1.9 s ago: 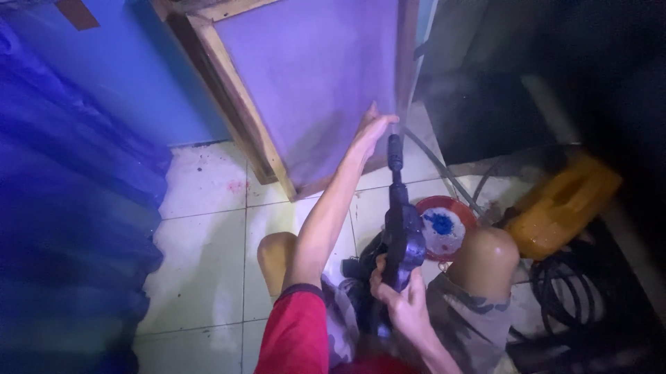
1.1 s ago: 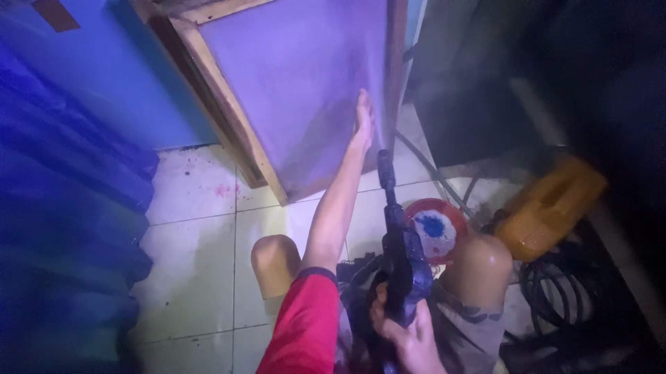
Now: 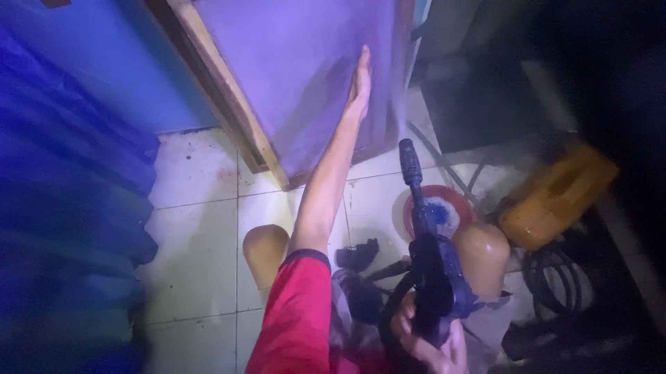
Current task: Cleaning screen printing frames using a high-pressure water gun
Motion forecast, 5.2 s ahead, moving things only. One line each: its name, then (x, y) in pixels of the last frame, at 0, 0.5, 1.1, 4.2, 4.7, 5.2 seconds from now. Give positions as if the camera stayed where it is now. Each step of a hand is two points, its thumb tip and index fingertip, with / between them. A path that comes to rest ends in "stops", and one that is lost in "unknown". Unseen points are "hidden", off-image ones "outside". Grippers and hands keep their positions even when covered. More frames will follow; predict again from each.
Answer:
black pressure washer gun: (431, 260) (417, 255) (428, 251) hidden hidden (389, 260)
left hand: (364, 52)/(369, 50) (366, 84)/(369, 80) (356, 61)/(356, 60) (245, 43)/(242, 37) (247, 48)/(246, 44) (278, 86)/(274, 82)
right hand: (405, 345)/(406, 310) (394, 324)/(395, 294) (404, 335)/(404, 301) unknown

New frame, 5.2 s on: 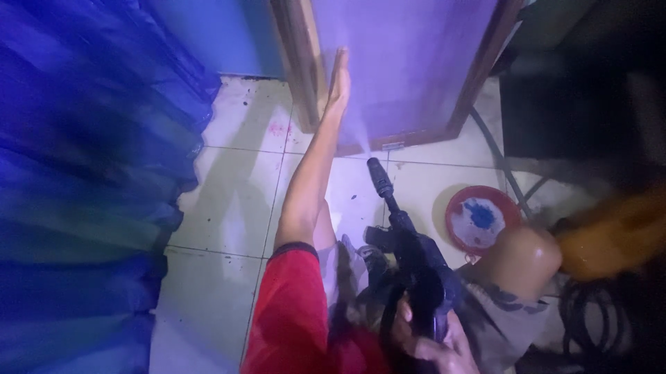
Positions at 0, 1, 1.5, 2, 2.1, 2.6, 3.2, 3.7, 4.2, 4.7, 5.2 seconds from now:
black pressure washer gun: (419, 264) (410, 260) (420, 259) (441, 259) (441, 259) (416, 264) (437, 262) (421, 266) (430, 262) (425, 260) (449, 254)
left hand: (345, 50)/(340, 45) (365, 64)/(347, 57) (374, 67)/(354, 58) (383, 69)/(365, 59) (384, 69)/(366, 58) (383, 68)/(367, 60) (383, 66)/(369, 58) (374, 64)/(366, 55) (374, 58)/(361, 53) (365, 56)/(353, 51) (356, 52)/(342, 49)
right hand: (409, 353)/(400, 313) (402, 343)/(392, 306) (408, 343)/(401, 306) (417, 336)/(415, 299) (415, 337)/(414, 298) (399, 345)/(395, 307) (405, 344)/(405, 307) (399, 345)/(399, 307) (399, 349)/(400, 310) (397, 343)/(399, 307) (414, 336)/(415, 301)

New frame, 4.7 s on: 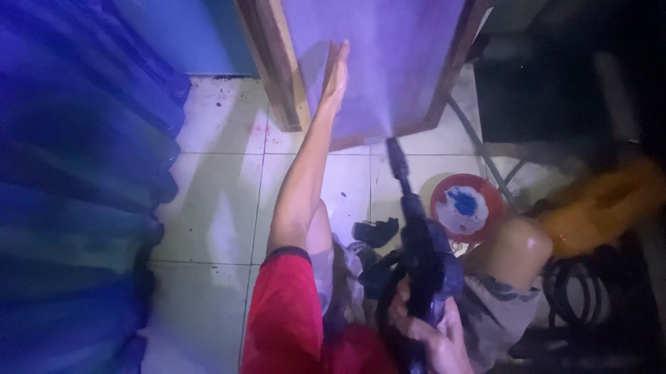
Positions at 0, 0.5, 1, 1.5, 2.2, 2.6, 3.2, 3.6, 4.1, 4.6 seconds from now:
black pressure washer gun: (424, 247) (447, 239) (412, 250) (407, 252) (434, 237) (431, 215) (437, 192) (446, 184) (440, 188) (430, 189)
left hand: (346, 46)/(333, 42) (337, 42)/(321, 40) (326, 38)/(313, 35) (324, 31)/(312, 24) (417, 110)/(411, 117) (453, 115)/(448, 122) (475, 105)/(476, 113) (479, 111)/(480, 121) (470, 125)/(470, 132) (456, 127)/(455, 135)
right hand: (403, 333)/(402, 297) (419, 324)/(417, 290) (403, 346)/(397, 296) (398, 349)/(394, 298) (405, 307)/(409, 270) (405, 266)/(410, 244) (415, 223)/(447, 180) (425, 213)/(440, 191) (423, 211)/(439, 194) (412, 211)/(427, 195)

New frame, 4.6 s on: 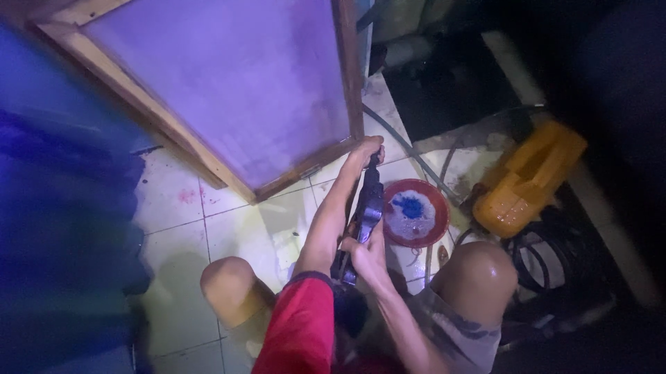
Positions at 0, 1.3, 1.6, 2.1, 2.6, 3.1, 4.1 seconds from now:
black pressure washer gun: (367, 211) (356, 211) (357, 212) (357, 213) (355, 219) (359, 220) (396, 132)
left hand: (381, 141)/(383, 148) (371, 145)/(373, 149) (374, 145)/(376, 149) (373, 144)/(366, 148) (367, 141)/(363, 140) (369, 136)/(368, 135) (393, 108)/(409, 116)
right hand: (343, 249)/(354, 228) (332, 248)/(344, 227) (332, 248)/(341, 230) (332, 249)/(343, 231) (330, 258)/(338, 240) (336, 263)/(344, 236) (401, 113)/(398, 118)

